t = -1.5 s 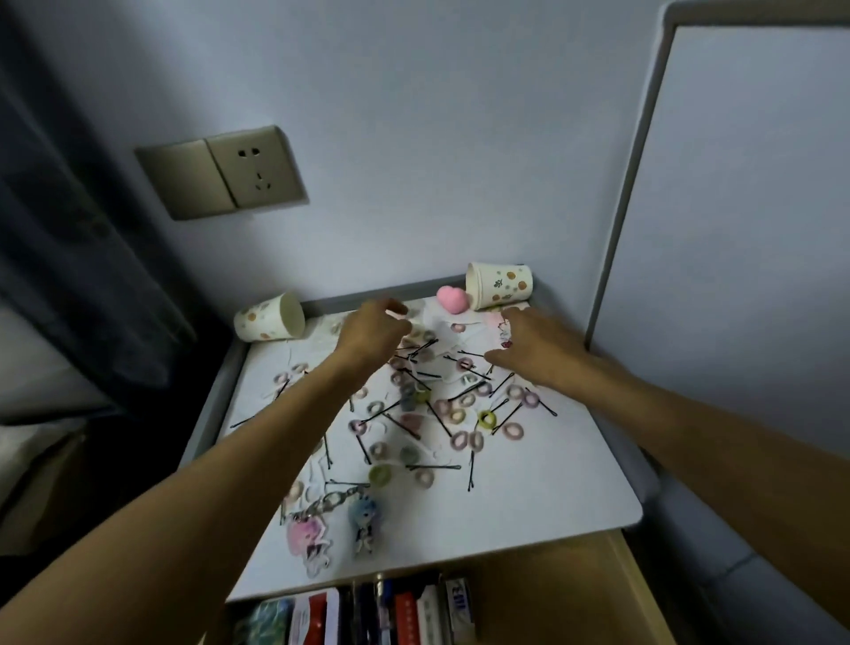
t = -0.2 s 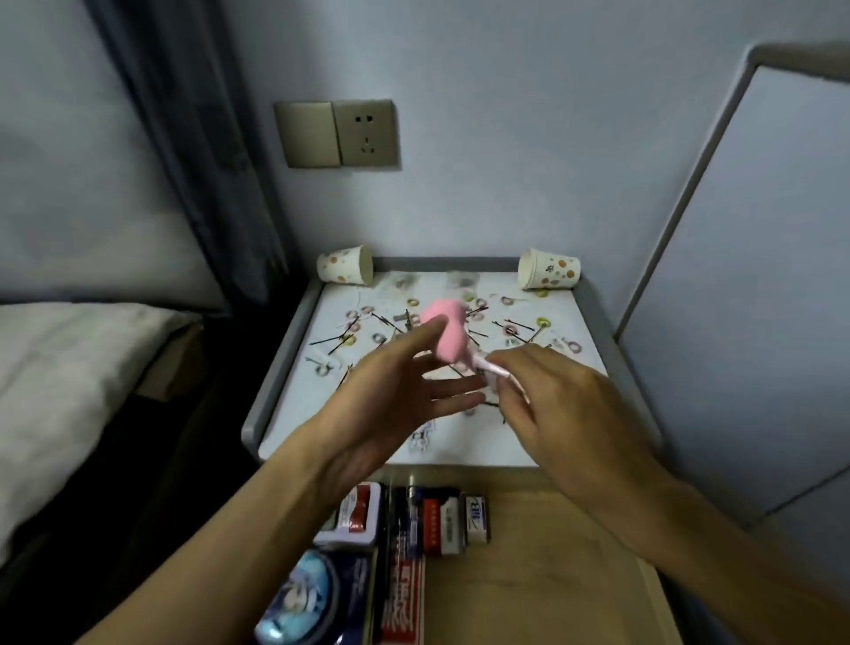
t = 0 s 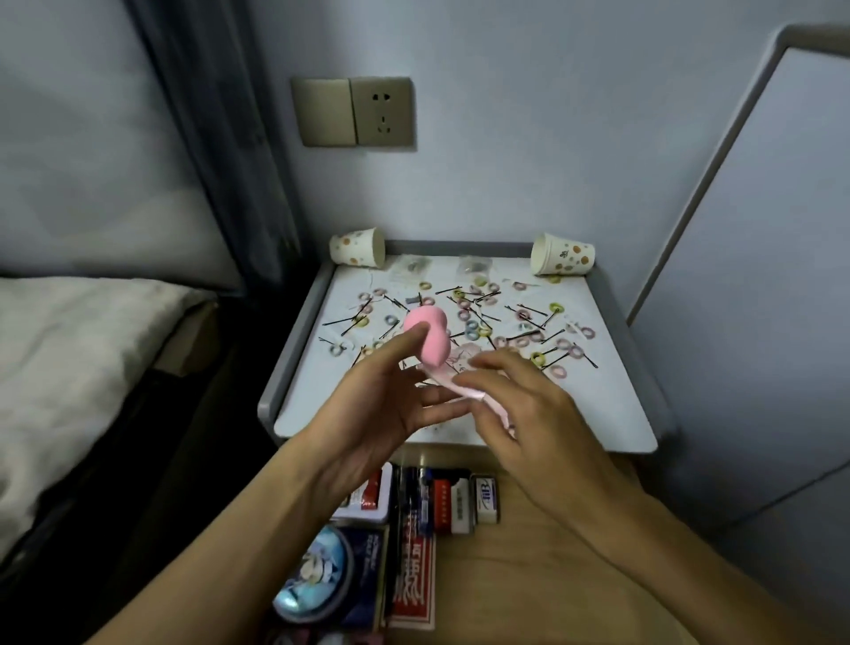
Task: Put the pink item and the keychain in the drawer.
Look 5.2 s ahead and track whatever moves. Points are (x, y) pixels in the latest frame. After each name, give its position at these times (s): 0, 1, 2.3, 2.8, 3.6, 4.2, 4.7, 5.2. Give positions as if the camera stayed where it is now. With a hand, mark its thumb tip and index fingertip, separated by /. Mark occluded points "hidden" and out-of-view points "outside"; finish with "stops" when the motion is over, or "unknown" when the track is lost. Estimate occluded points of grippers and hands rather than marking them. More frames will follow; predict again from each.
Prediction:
pink heart-shaped sponge: (428, 334) (443, 386) (505, 373) (520, 378) (513, 387) (565, 509) (561, 506) hidden
pink tissue packet: (471, 391) (481, 432) (506, 404) (522, 409) (516, 419) (564, 539) (554, 537) (551, 527)
keychain with cartoon charms: hidden hidden (424, 404) (435, 409) (436, 459) (436, 509) (458, 521) (456, 521)
left hand: (435, 334)/(453, 337) (439, 409)/(443, 373) (391, 384)/(384, 366) (424, 390)/(419, 373) (427, 401)/(417, 381) (451, 505)/(459, 497) (469, 505)/(474, 498) (465, 506)/(471, 499)
right hand: (473, 401)/(455, 375) (491, 402)/(455, 378) (504, 365)/(495, 362) (521, 370)/(510, 372) (514, 382)/(511, 376) (564, 501)/(557, 500) (552, 510)/(560, 482) (563, 582)/(528, 504)

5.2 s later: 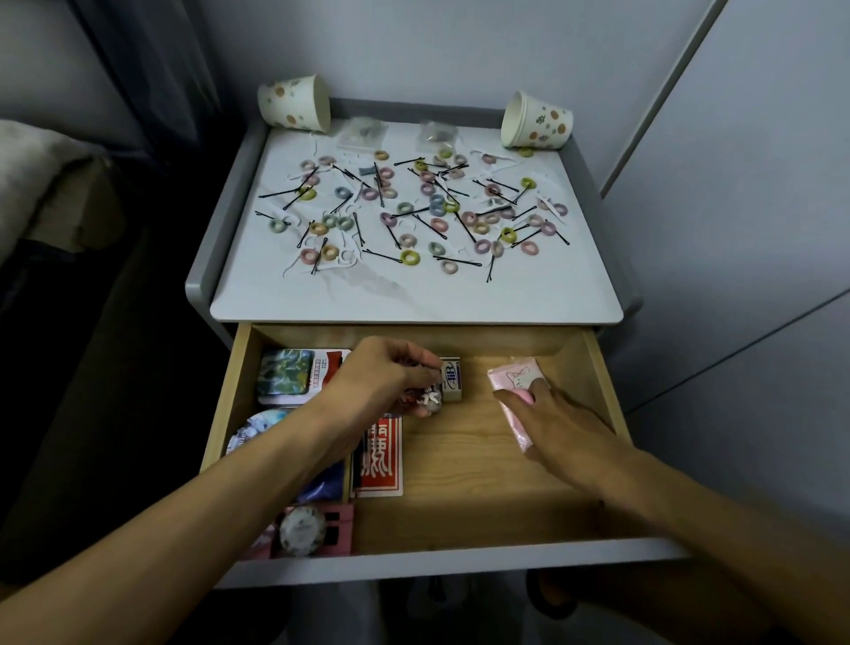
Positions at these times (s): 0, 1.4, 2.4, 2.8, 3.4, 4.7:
keychain with cartoon charms: (428, 394) (427, 384) (428, 400) (413, 433) stops
left hand: (437, 379)/(443, 372) (429, 377)/(436, 358) (424, 362)/(426, 346) (415, 398)/(421, 381) (410, 404)/(417, 386) (405, 393)/(411, 382)
right hand: (524, 446)/(494, 381) (562, 427)/(548, 377) (419, 417)/(425, 391) (405, 455)/(414, 431) (428, 433)/(427, 437) (440, 437)/(442, 429)

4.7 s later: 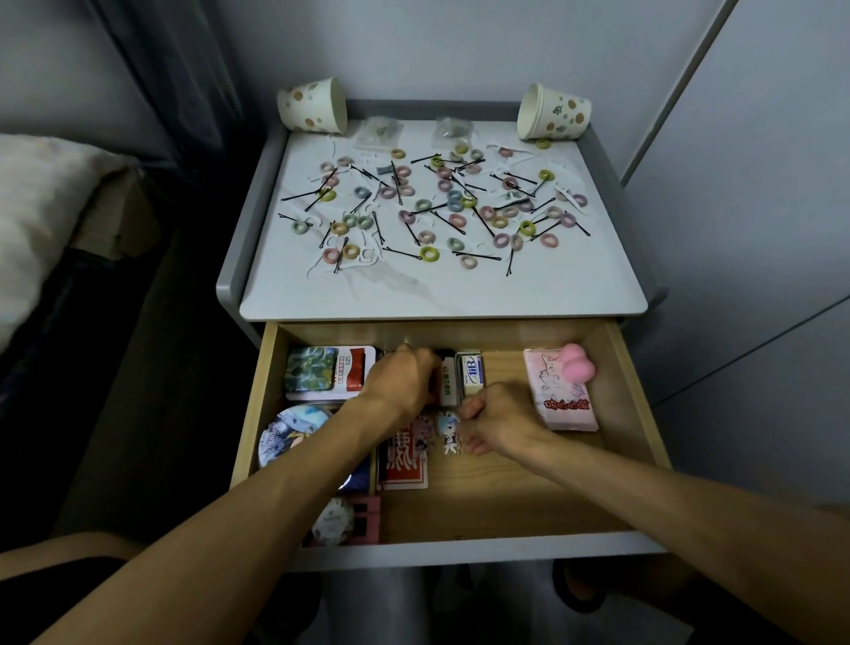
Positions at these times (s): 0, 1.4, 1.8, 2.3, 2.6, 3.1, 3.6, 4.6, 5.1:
small clear plastic bag: (379, 132) hidden hidden (422, 67) (412, 162) (403, 316) (423, 352) (478, 382) (478, 391)
small clear plastic bag: (453, 130) hidden (449, 115) (456, 93) (495, 183) (525, 376) (511, 373) hidden hidden
left hand: (427, 388)/(433, 376) (386, 118)/(383, 98) (388, 126)/(388, 104) (416, 67)/(414, 80) (401, 147)/(426, 152) (381, 286)/(431, 281) (428, 344)/(433, 339) (474, 367)/(475, 370) (464, 357)/(473, 363)
right hand: (463, 431)/(465, 423) (453, 120)/(457, 109) (446, 129)/(458, 113) (459, 94)/(467, 82) (502, 193)/(501, 166) (525, 392)/(521, 381) (514, 378)/(506, 373) (495, 372)/(499, 339) (475, 386)/(479, 364)

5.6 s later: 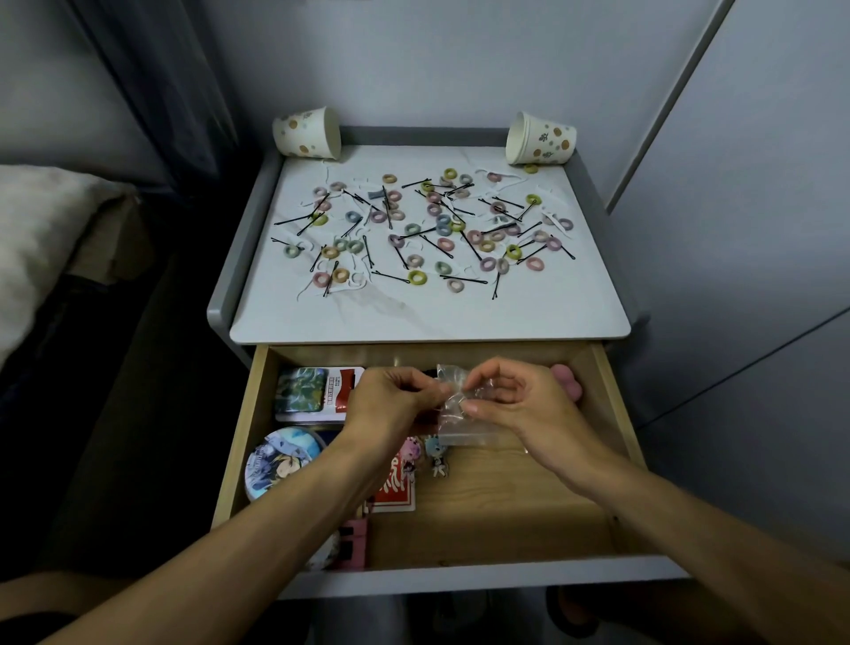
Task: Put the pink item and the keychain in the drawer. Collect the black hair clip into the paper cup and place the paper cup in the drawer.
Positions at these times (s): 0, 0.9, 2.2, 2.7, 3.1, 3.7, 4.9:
small clear plastic bag: (462, 407) (491, 394) stops
patterned paper cup: (531, 140) (531, 140) (531, 140) (520, 135) (480, 84) (423, 212) (422, 267)
left hand: (449, 389)/(449, 400) (423, 372)/(429, 383) (489, 133)/(490, 141) (517, 123)/(515, 129) (455, 49)/(455, 61) (468, 171)/(417, 154) (458, 251)/(406, 196)
right hand: (463, 412)/(463, 392) (482, 389)/(481, 381) (535, 157)/(548, 103) (531, 166)/(540, 123) (532, 153)/(548, 98) (467, 277)/(439, 237) (570, 250)/(554, 228)

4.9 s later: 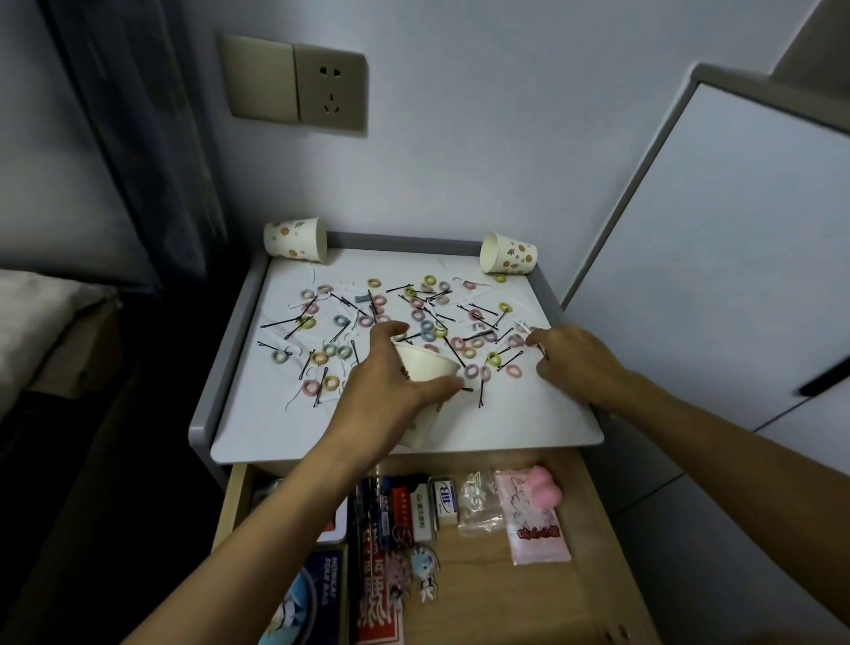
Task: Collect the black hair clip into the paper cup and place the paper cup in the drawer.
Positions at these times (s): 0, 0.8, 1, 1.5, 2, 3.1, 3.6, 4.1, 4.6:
patterned paper cup: (424, 388) (424, 387) (426, 387) (426, 388) (425, 391) (394, 372) (367, 361) stops
bunch of black hair pins: hidden (506, 356) (503, 358) (501, 355) (511, 342) (483, 391) (454, 383) (457, 383) (448, 353)
left hand: (461, 378)/(408, 320) (462, 379)/(411, 322) (466, 380)/(413, 324) (466, 382)/(418, 329) (468, 391)/(422, 330) (434, 382)/(381, 304) (407, 359)/(350, 293) (411, 356)/(353, 295) (406, 351)/(349, 292)
right hand: (543, 358)/(527, 337) (506, 358)/(501, 347) (508, 358)/(506, 356) (502, 358)/(496, 350) (520, 340)/(519, 342) (484, 397)/(479, 392) (457, 384)/(457, 381) (467, 377)/(469, 380) (450, 351)/(463, 341)

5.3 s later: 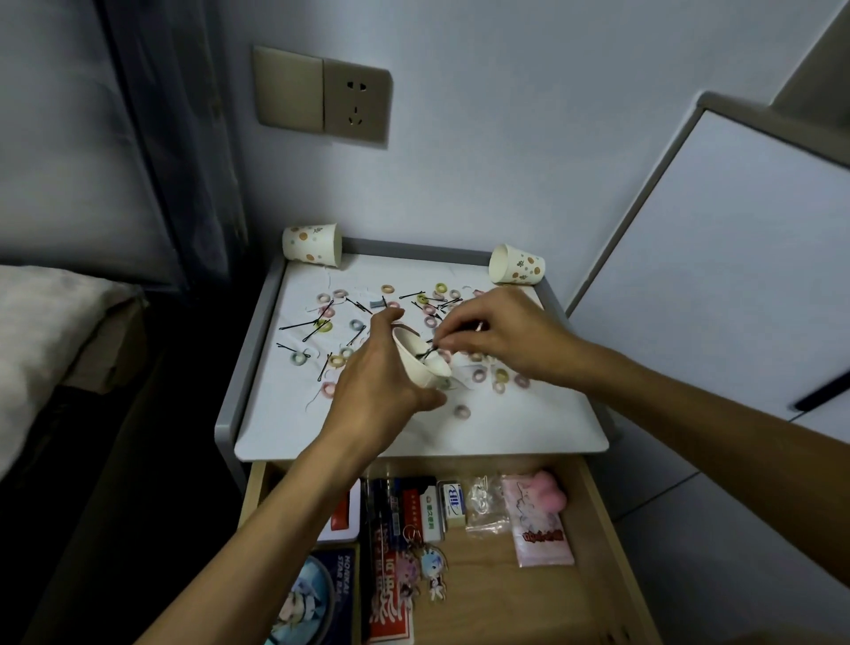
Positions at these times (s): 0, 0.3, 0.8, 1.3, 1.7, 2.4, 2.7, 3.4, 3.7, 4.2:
bunch of black hair pins: hidden hidden (509, 324) (506, 322) (503, 315) (488, 332) (489, 333) (482, 343) (479, 341) (477, 331)
right hand: (443, 348)/(433, 344) (439, 349)/(436, 337) (516, 326)/(506, 319) (516, 324)/(514, 328) (507, 316)/(504, 313) (478, 328)/(499, 322) (481, 328)/(495, 320) (485, 344)/(483, 340) (481, 344)/(483, 341) (485, 329)/(479, 326)

